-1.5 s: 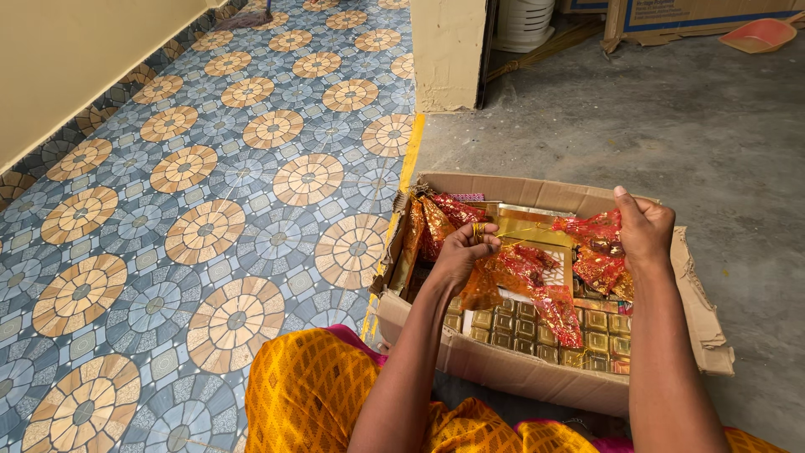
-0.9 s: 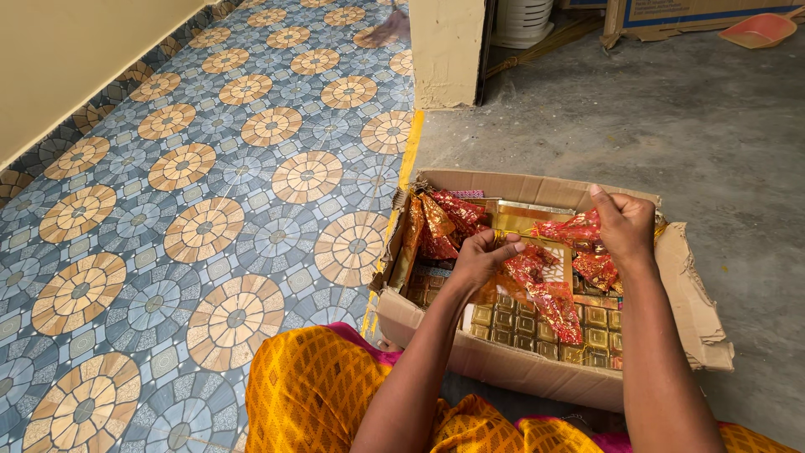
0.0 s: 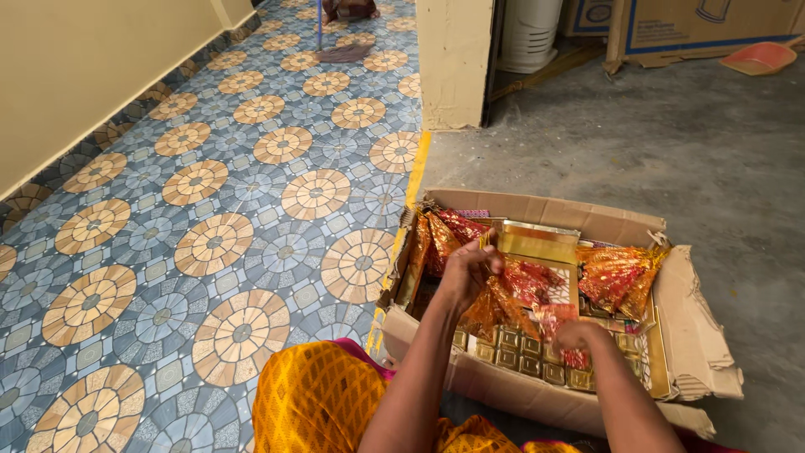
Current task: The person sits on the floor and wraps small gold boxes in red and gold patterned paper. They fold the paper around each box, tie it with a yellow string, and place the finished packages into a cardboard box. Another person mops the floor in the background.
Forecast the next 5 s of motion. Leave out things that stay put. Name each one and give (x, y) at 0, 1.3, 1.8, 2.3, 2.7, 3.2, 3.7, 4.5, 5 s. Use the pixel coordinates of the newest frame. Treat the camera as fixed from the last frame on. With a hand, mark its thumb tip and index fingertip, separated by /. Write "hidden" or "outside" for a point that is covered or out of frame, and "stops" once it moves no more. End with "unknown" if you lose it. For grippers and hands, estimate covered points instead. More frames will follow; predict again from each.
bunch of orange and red mesh pouches: (491, 306) (502, 287) (509, 296) (496, 291) (499, 305) (493, 318) (463, 289) (423, 315) (476, 280)
red and gold drawstring pouch: (563, 335) (555, 219) (550, 233) (533, 264) hidden hidden hidden hidden hidden
left hand: (489, 251)/(495, 233) (511, 251)/(510, 239) (509, 254)/(511, 258) (474, 230)/(480, 241) (503, 239)/(510, 261) (484, 270)/(491, 265) (445, 262)/(450, 252) (413, 292)/(413, 293) (445, 297)/(438, 252)
right hand: (546, 356)/(547, 355) (561, 229)/(557, 223) (553, 238)/(551, 234) (542, 258)/(539, 257) (522, 275)/(514, 234) (507, 270)/(503, 263) (473, 248)/(474, 257) (432, 268)/(428, 270) (488, 216)/(469, 202)

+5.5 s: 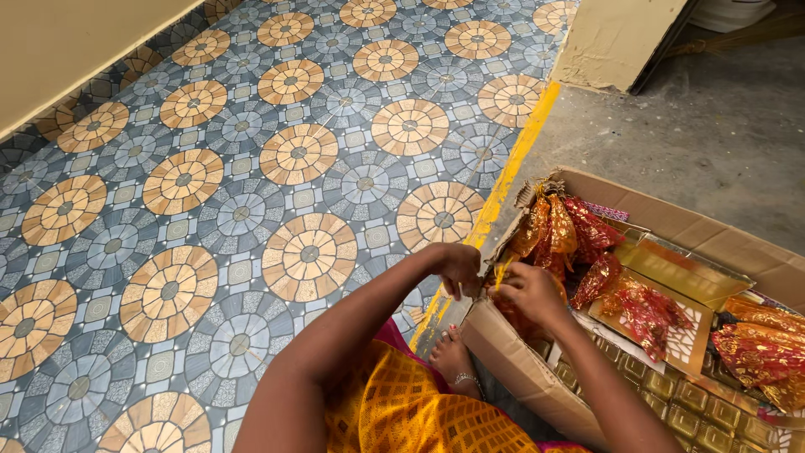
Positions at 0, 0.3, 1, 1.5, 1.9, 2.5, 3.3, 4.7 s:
bunch of orange and red mesh pouches: (518, 308) (536, 281) (538, 289) (512, 301) (509, 298) (523, 295) (521, 305) (521, 305)
left hand: (474, 294)/(466, 292) (479, 292)/(470, 293) (468, 280)/(467, 286) (464, 293)/(461, 288) (468, 268)/(487, 263) (471, 274)/(479, 267) (467, 277)/(474, 274) (506, 257)/(508, 251)
right hand: (499, 288)/(500, 275) (472, 300)/(480, 287) (473, 292)/(478, 267) (498, 286)/(493, 268) (499, 278)/(489, 259) (475, 310)/(470, 311) (455, 342)/(452, 329) (575, 284)/(578, 293)

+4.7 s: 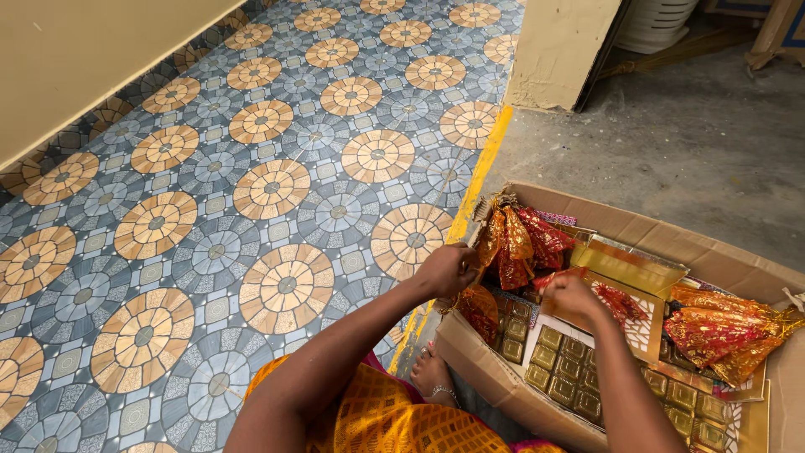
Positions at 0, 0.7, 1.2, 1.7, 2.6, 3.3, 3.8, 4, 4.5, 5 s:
red and gold drawstring pouch bundle: (557, 281) (595, 274) (577, 274) (555, 246) (538, 299) (524, 290) (523, 301) (537, 296) (556, 306) (525, 273)
left hand: (473, 274)/(475, 268) (570, 268)/(573, 258) (549, 273)/(557, 270) (518, 241)/(540, 207) (575, 263)/(577, 261) (564, 220)/(566, 220) (568, 228)/(564, 192) (578, 240)/(575, 201) (566, 246)/(570, 222) (548, 255)/(542, 242)
right hand: (543, 293)/(547, 301) (654, 252)/(636, 252) (636, 250)/(629, 234) (613, 245)/(599, 230) (594, 241)/(582, 233) (563, 267)/(558, 248) (563, 268)/(547, 254) (566, 253)/(548, 243) (581, 243)/(566, 239) (585, 266)/(579, 259)

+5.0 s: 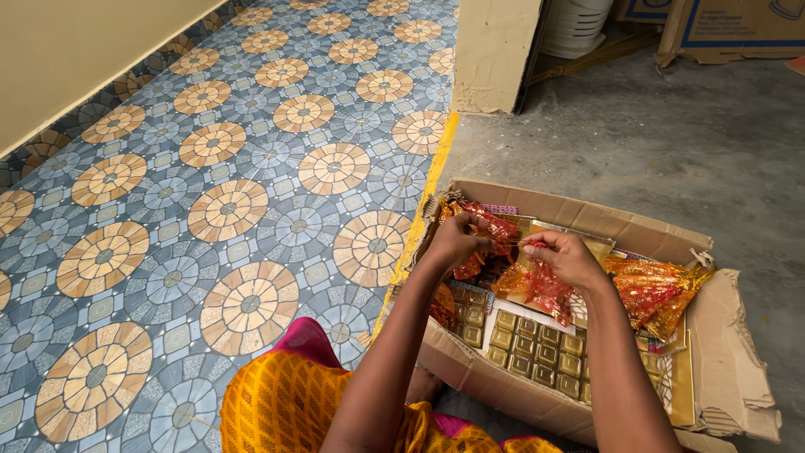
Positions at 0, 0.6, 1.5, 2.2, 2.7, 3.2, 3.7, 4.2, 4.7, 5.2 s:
red and gold drawstring pouch bundle: (469, 260) (474, 263) (472, 258) (491, 294) (508, 284) (500, 279) (489, 264) (497, 268) (485, 297) (486, 316)
red and gold drawstring pouch: (543, 276) (543, 278) (551, 269) (584, 258) (614, 252) (591, 257) hidden hidden hidden hidden
red and gold drawstring pouch: hidden hidden hidden hidden (563, 277) (563, 277) (547, 270) (551, 270) (603, 266) (596, 269)
left hand: (491, 244)/(485, 233) (501, 220)/(480, 236) (494, 225)/(453, 193) (543, 278)/(529, 222) (521, 265)/(532, 253) (520, 245)/(511, 252) (493, 232)/(499, 213) (499, 240)/(477, 210) (528, 247)/(506, 215) (524, 244)/(516, 214)
right hand: (525, 250)/(520, 245) (523, 249)/(517, 245) (551, 247)/(556, 256) (608, 226)/(606, 233) (633, 221)/(632, 233) (596, 235)/(608, 245) (543, 273)/(541, 273) (565, 253)/(562, 249) (612, 244)/(610, 236) (600, 248)/(599, 243)

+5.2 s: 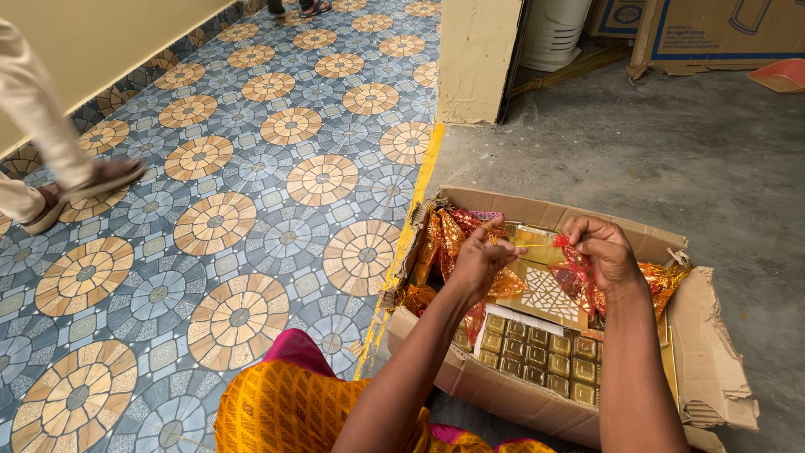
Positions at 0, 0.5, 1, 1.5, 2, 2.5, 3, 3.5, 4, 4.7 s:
red and gold drawstring pouch bundle: (473, 320) (466, 308) (456, 282) (461, 295) (452, 286) (434, 301) (444, 263) (463, 285) (495, 283) (481, 313)
red and gold drawstring pouch: (575, 269) (551, 277) (513, 266) (520, 263) (519, 273) hidden hidden hidden hidden hidden
orange and gold drawstring pouch: (506, 284) (506, 284) (506, 284) (506, 284) (506, 284) (495, 284) (503, 285) (552, 260) (568, 266) (551, 260)
left hand: (507, 248)/(499, 219) (512, 253)/(499, 267) (469, 244)/(452, 252) (496, 268)/(494, 255) (460, 234)/(459, 238) (450, 242)/(442, 220) (443, 231)/(415, 200) (505, 243)/(482, 220) (499, 247)/(500, 218) (519, 261)/(502, 269)
right hand: (579, 250)/(578, 245) (542, 256)/(541, 251) (518, 254)/(513, 246) (525, 242)/(521, 234) (515, 257)/(512, 253) (485, 304)/(484, 286) (499, 262)/(500, 268) (550, 240)/(550, 236) (557, 253)/(550, 242) (546, 246)/(542, 242)

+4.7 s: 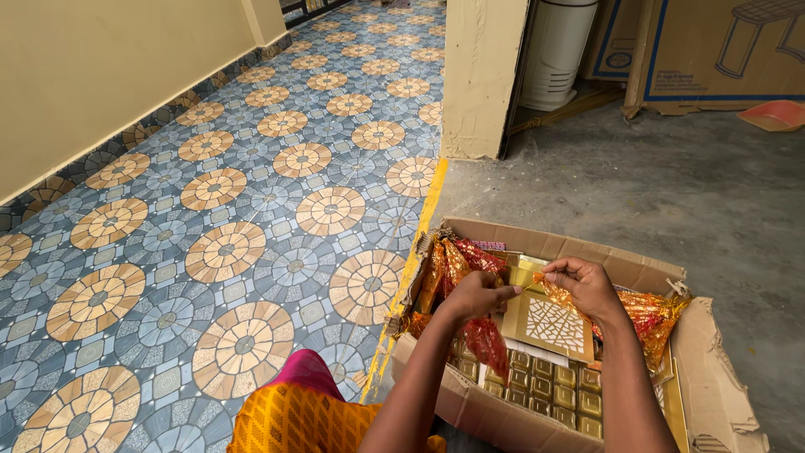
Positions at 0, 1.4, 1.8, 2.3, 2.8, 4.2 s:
red and gold drawstring pouch bundle: (485, 342) (539, 335) (542, 318) (557, 342) (628, 323) (630, 333)
left hand: (522, 290)/(506, 298) (497, 262)/(503, 279) (565, 342)/(545, 293) (554, 358)/(544, 338) (556, 366)/(551, 335) (571, 397)/(568, 378)
right hand: (549, 277)/(545, 272) (559, 271)/(555, 276) (543, 284)/(531, 284) (574, 305)/(588, 301) (664, 300)/(689, 296) (677, 300)/(695, 296)

